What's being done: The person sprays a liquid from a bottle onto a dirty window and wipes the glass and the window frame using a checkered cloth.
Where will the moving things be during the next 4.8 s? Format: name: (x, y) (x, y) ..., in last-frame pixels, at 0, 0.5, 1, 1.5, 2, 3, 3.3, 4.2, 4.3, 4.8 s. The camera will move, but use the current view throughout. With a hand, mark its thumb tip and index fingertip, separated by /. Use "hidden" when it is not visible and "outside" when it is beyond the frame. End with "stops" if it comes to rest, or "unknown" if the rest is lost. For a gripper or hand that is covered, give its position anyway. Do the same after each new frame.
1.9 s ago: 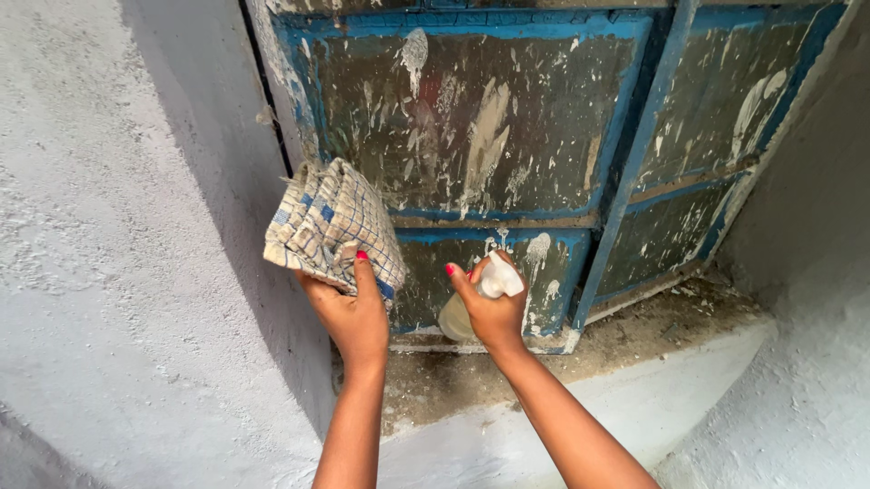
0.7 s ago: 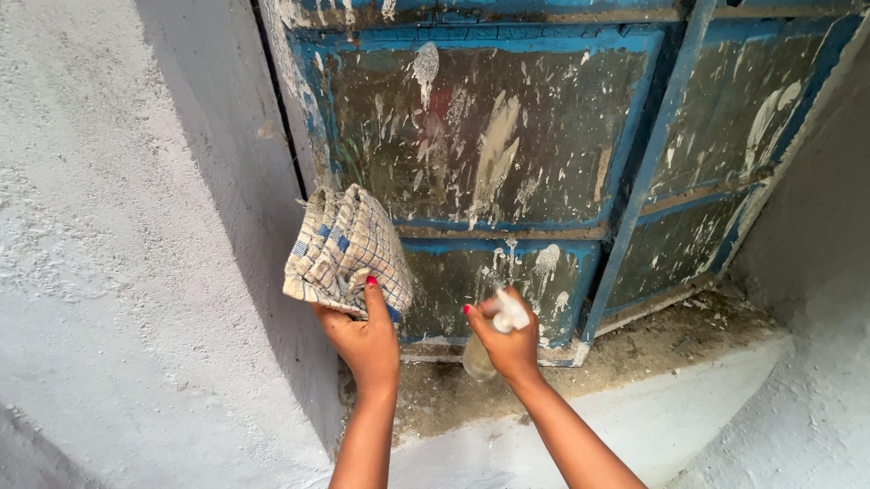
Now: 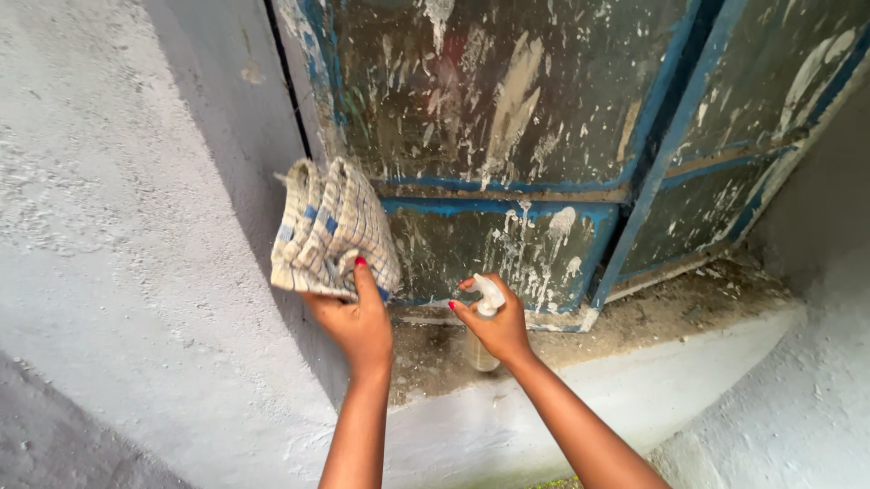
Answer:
checkered cloth: (333, 234) (324, 248) (366, 231) (455, 157) outside (521, 17) (482, 141) (413, 73) (404, 98) (376, 168)
clear spray bottle with white nozzle: (485, 323) (428, 341) (426, 333) stops
left hand: (359, 264)/(316, 251) (348, 279)/(304, 261) (384, 262)/(351, 243) (448, 176)/(460, 162) (466, 82)/(482, 8) outside outside outside outside outside
right hand: (455, 304)/(466, 286) (412, 330)/(418, 308) (445, 340)/(440, 284) (456, 192)/(497, 127) (488, 43)/outside (478, 88)/(491, 5) (483, 177)/(449, 145) (411, 113)/(370, 57) (394, 128)/(356, 89) (370, 198)/(338, 190)

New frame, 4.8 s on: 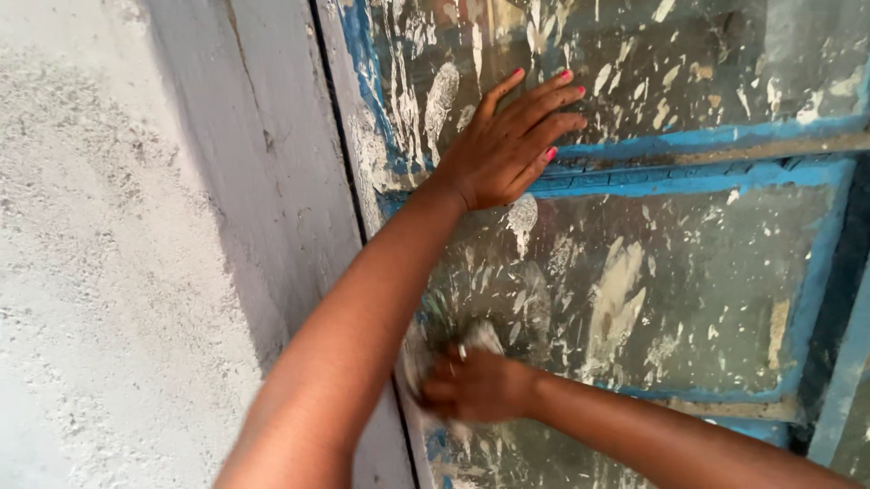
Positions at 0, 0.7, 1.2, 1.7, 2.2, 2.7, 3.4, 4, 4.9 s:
checkered cloth: (459, 374) (470, 339) (486, 305) (500, 322) (512, 330) (549, 282) (596, 281) (623, 221) (597, 335)
left hand: (548, 152)/(581, 122) (554, 147)/(579, 120) (552, 150)/(588, 119) (567, 167)/(589, 117) (572, 180)/(606, 108) (570, 179)/(610, 120) stops
right hand: (452, 409)/(417, 402) (445, 358)/(414, 348) (494, 301)/(487, 282) (490, 337)/(476, 329) (508, 410)/(489, 346) (536, 302)/(510, 280) (592, 298)/(556, 279) (597, 254)/(572, 227) (596, 363)/(562, 348)

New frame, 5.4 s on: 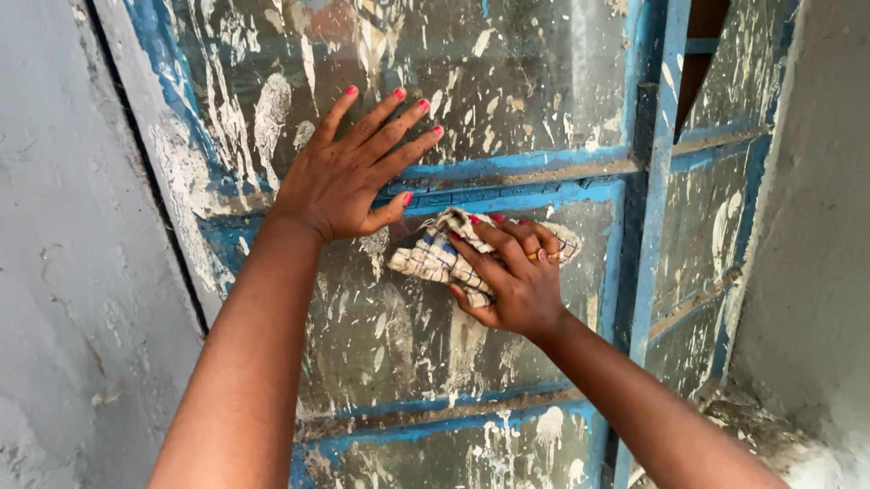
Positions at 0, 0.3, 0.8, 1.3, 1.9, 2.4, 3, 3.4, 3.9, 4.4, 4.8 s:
checkered cloth: (478, 255) (479, 255) (476, 256) (476, 261) (492, 253) (502, 251) (494, 253) (528, 286) (546, 231) (538, 243) (509, 282)
left hand: (414, 197)/(439, 131) (415, 197)/(438, 130) (414, 195)/(437, 127) (415, 195)/(435, 127) (415, 198)/(436, 129) (461, 301)/(471, 258) (429, 362)/(422, 317) (430, 364)/(424, 318) (430, 365)/(425, 319) (430, 366)/(421, 317) (427, 364)/(417, 314)
right hand: (453, 283)/(453, 236) (461, 301)/(459, 241) (471, 302)/(460, 261) (473, 279)/(461, 250) (467, 295)/(465, 247) (470, 290)/(466, 241) (468, 290)/(466, 244) (505, 313)/(515, 262) (510, 254)/(529, 208) (522, 268)/(534, 225) (496, 311)/(499, 263)

